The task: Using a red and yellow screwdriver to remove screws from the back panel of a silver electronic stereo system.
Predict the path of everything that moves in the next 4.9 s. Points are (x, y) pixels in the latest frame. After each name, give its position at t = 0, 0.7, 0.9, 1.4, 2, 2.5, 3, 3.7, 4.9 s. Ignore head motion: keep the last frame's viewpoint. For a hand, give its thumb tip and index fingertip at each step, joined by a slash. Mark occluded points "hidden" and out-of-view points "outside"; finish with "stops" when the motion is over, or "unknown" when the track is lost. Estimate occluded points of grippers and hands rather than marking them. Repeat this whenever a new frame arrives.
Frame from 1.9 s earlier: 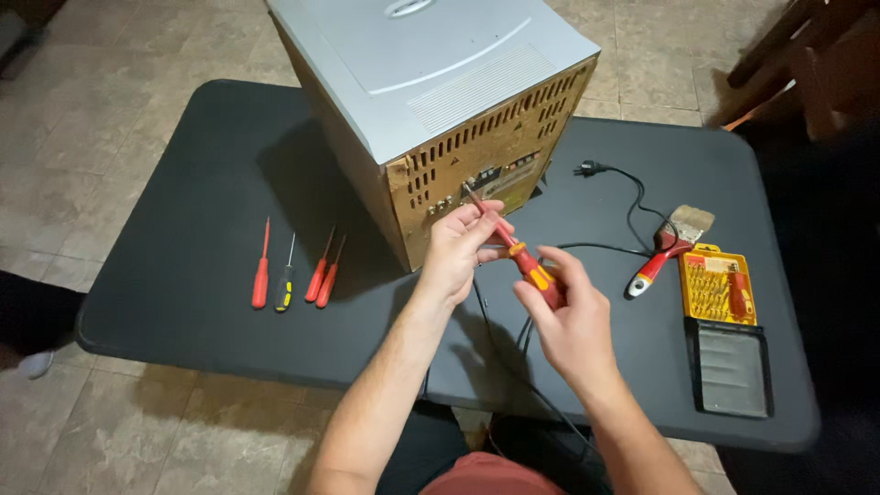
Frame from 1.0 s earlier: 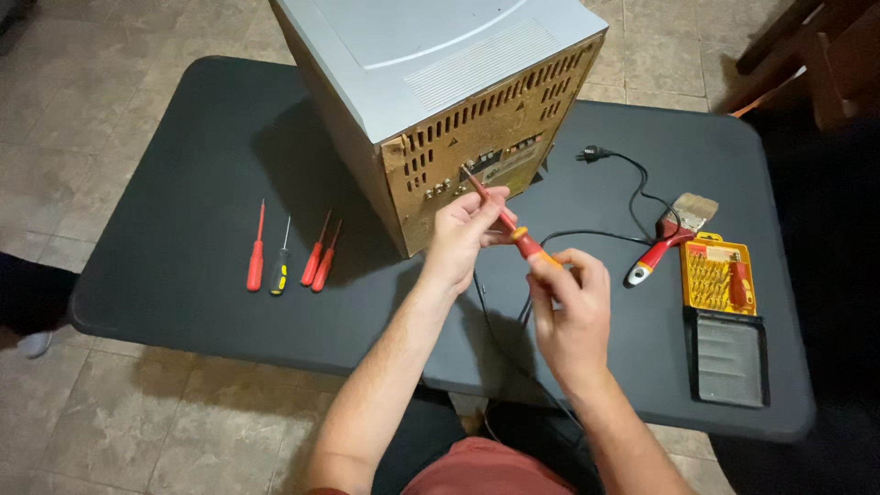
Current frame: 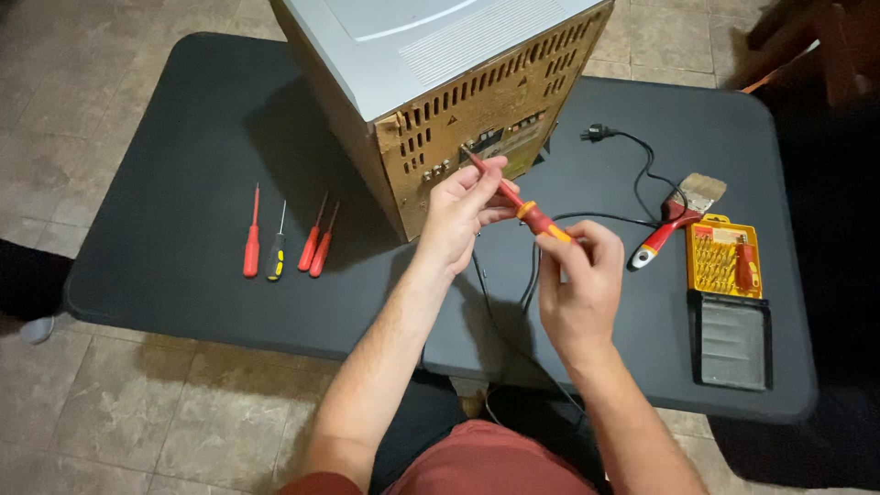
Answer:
left hand: (497, 170)/(505, 161) (491, 166)/(496, 167) (488, 170)/(494, 167) (484, 168)/(495, 161) (490, 172)/(494, 158) (459, 128)/(482, 104) (423, 130)/(436, 71) (413, 108)/(437, 73) (415, 118)/(437, 74)
right hand: (552, 243)/(540, 236) (531, 252)/(542, 230) (572, 246)/(547, 237) (527, 262)/(567, 231) (543, 256)/(555, 230) (553, 246)/(530, 233) (551, 233)/(544, 220) (541, 233)/(528, 225) (537, 254)/(557, 235)

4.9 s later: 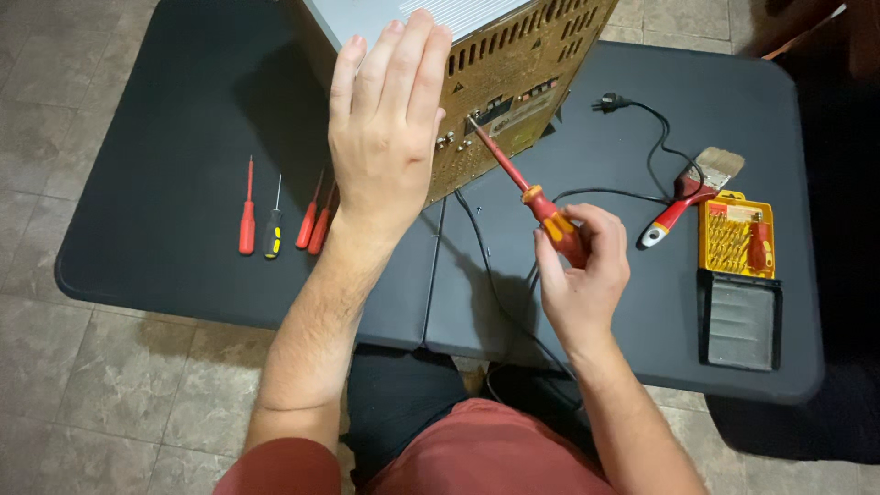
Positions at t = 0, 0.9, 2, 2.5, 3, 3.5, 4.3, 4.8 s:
red and yellow screwdriver: (531, 194) (525, 204) (530, 213) (520, 210) stops
left hand: (416, 82)/(442, 31) (422, 95)/(439, 32) (453, 121)/(445, 36) (479, 178)/(488, 175) (499, 177)/(501, 173) (497, 175)/(499, 171) stops
right hand: (545, 233)/(567, 214) (552, 226)/(547, 223) (548, 242)/(548, 230) (534, 240)/(539, 226) (533, 244)/(533, 235) (530, 242)/(530, 233) (530, 241)/(535, 220) (530, 246)/(543, 224)

